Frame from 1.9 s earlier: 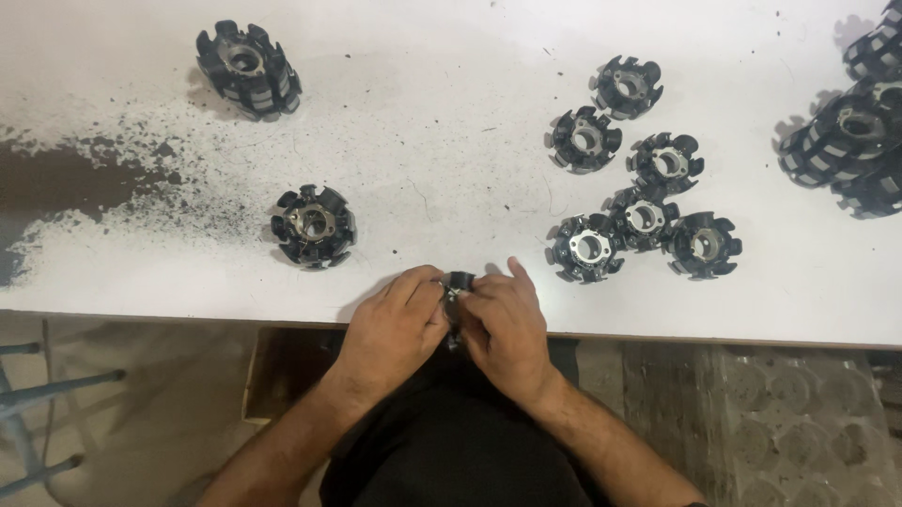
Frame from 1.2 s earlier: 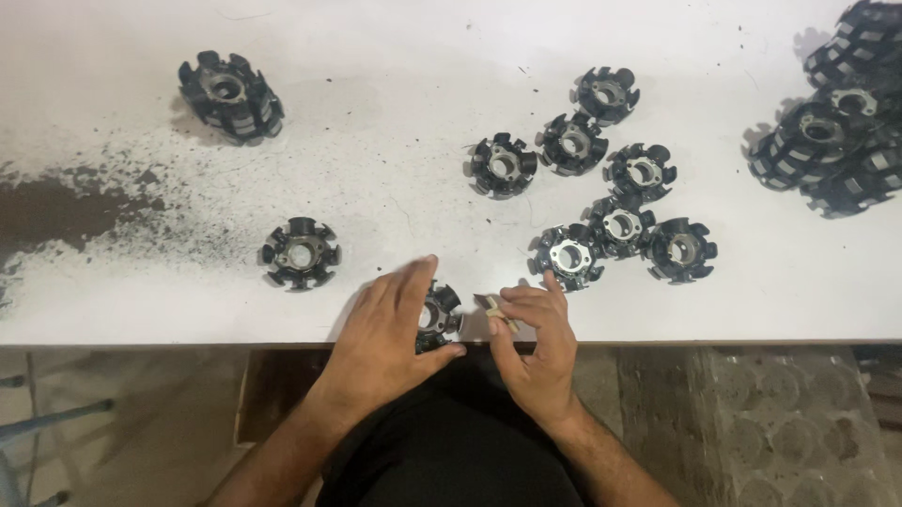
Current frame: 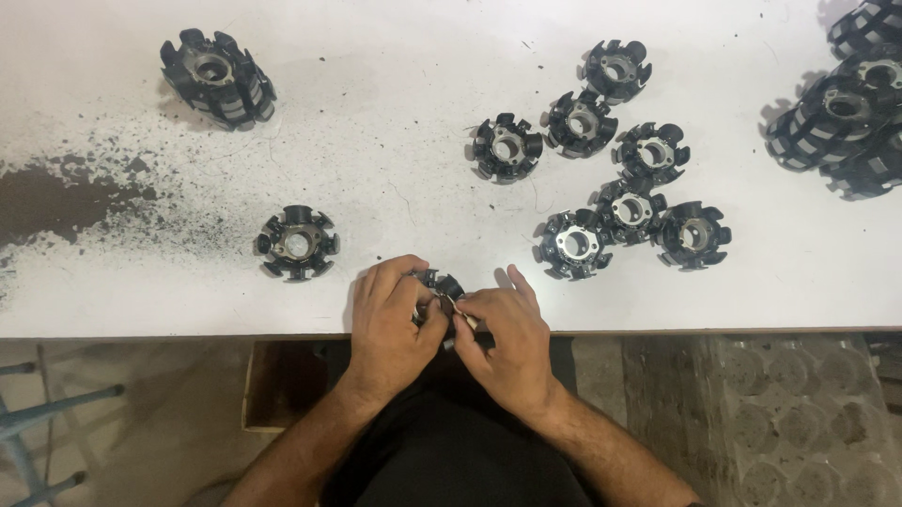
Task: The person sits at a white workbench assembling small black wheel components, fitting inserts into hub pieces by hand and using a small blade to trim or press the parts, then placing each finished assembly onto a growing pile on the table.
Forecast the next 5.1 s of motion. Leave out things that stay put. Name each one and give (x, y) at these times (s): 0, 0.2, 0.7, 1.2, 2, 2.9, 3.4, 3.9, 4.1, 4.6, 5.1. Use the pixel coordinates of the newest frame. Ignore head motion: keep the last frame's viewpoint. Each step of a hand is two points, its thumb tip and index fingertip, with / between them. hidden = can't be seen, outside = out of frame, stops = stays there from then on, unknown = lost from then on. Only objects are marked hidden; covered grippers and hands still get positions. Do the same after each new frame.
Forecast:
small blade: (467, 317) (466, 320) (475, 310) (474, 305) (462, 315) (442, 301) (488, 332) (523, 273) (500, 300) (466, 306) (462, 304)
black toothed wheel with metal hub: (431, 304) (432, 304) (430, 306) (438, 309) (434, 312) (426, 314) (437, 314) (511, 203) stops
black toothed wheel with metal hub: (296, 244) (296, 244) (296, 244) (296, 244) (296, 244) (296, 244) (296, 244) (394, 283) (422, 296) (418, 296) (426, 300)
left hand: (436, 304)/(426, 304) (432, 306)/(425, 304) (430, 303)/(413, 282) (431, 299)/(428, 283) (420, 298)/(416, 289) (416, 309)/(409, 303) (187, 270)/(133, 255) (423, 313)/(390, 225) (442, 338)/(415, 272) (386, 331)/(372, 304) (426, 309)/(421, 287)
right hand: (459, 322)/(462, 308) (456, 321)/(459, 309) (467, 313)/(472, 301) (463, 306)/(469, 294) (453, 323)/(455, 308) (445, 318)/(443, 310) (478, 342)/(485, 339) (517, 277)/(523, 268) (497, 308)/(506, 296) (455, 307)/(459, 294) (455, 311)/(460, 296)

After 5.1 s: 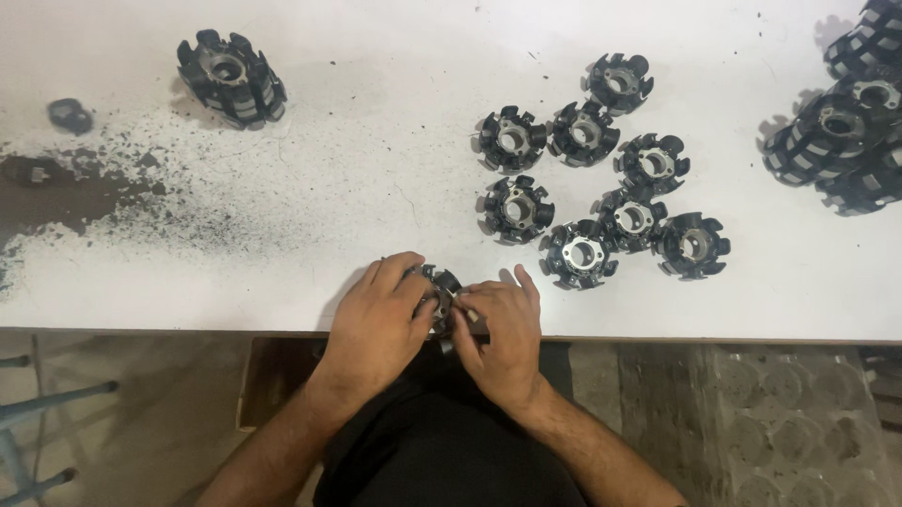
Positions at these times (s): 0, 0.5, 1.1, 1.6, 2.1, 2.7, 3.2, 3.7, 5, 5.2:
small blade: (464, 307) (459, 308) (444, 298) (464, 303) (467, 300) (459, 316) (446, 305) (540, 267) (528, 314) (480, 315)
black toothed wheel with metal hub: (430, 301) (431, 305) (428, 302) (427, 301) (429, 305) (436, 312) (434, 312) (515, 268) (548, 235) (548, 235)
black toothed wheel with metal hub: (224, 68) (224, 68) (224, 68) (224, 68) (224, 68) (224, 68) (224, 68) (224, 68) (426, 303) (435, 307)
black toothed wheel with shiny hub: (581, 253) (581, 253) (581, 253) (581, 253) (581, 253) (581, 253) (581, 253) (584, 249) (615, 228) (615, 228)
black toothed wheel with metal hub: (631, 218) (631, 218) (631, 218) (631, 218) (631, 218) (631, 218) (631, 218) (634, 217) (667, 200) (667, 200)
left hand: (428, 310)/(424, 289) (438, 305)/(430, 300) (432, 301)/(424, 302) (425, 299)/(413, 280) (417, 293)/(418, 278) (423, 303)/(421, 289) (420, 312)/(419, 300) (298, 152)/(213, 91) (454, 336)/(448, 283) (440, 316)/(430, 296)
right hand: (457, 313)/(462, 298) (453, 313)/(456, 300) (451, 314)/(452, 305) (457, 299)/(462, 289) (457, 302)/(462, 290) (451, 323)/(456, 311) (444, 322)/(449, 311) (528, 267)/(533, 260) (522, 321)/(537, 312) (473, 323)/(483, 310)

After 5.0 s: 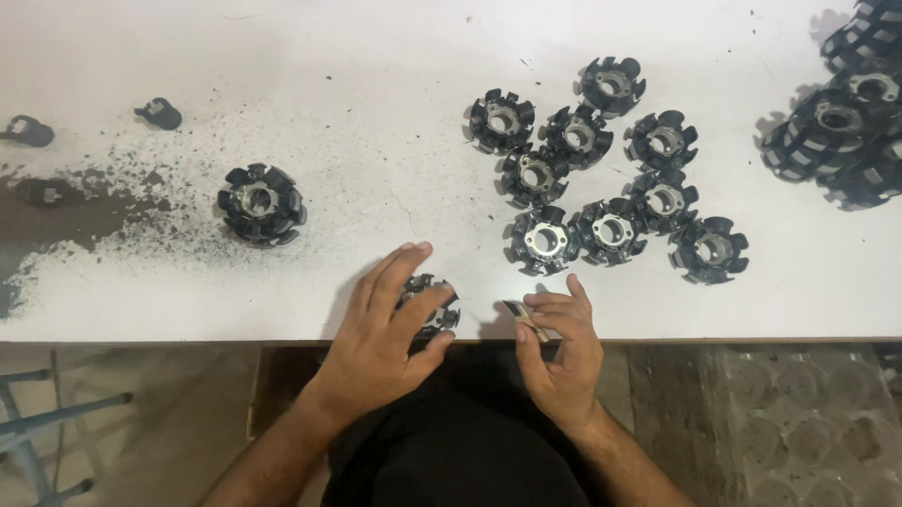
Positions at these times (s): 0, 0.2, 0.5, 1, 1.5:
small blade: (524, 318) (477, 320) (462, 321) stops
left hand: (451, 342)/(442, 290) (438, 322)/(427, 303) (428, 311)/(423, 298) (435, 306)/(427, 303) (429, 310)/(421, 308)
right hand: (519, 325)/(533, 316) (471, 328)/(479, 315) (453, 324)/(456, 307) stops

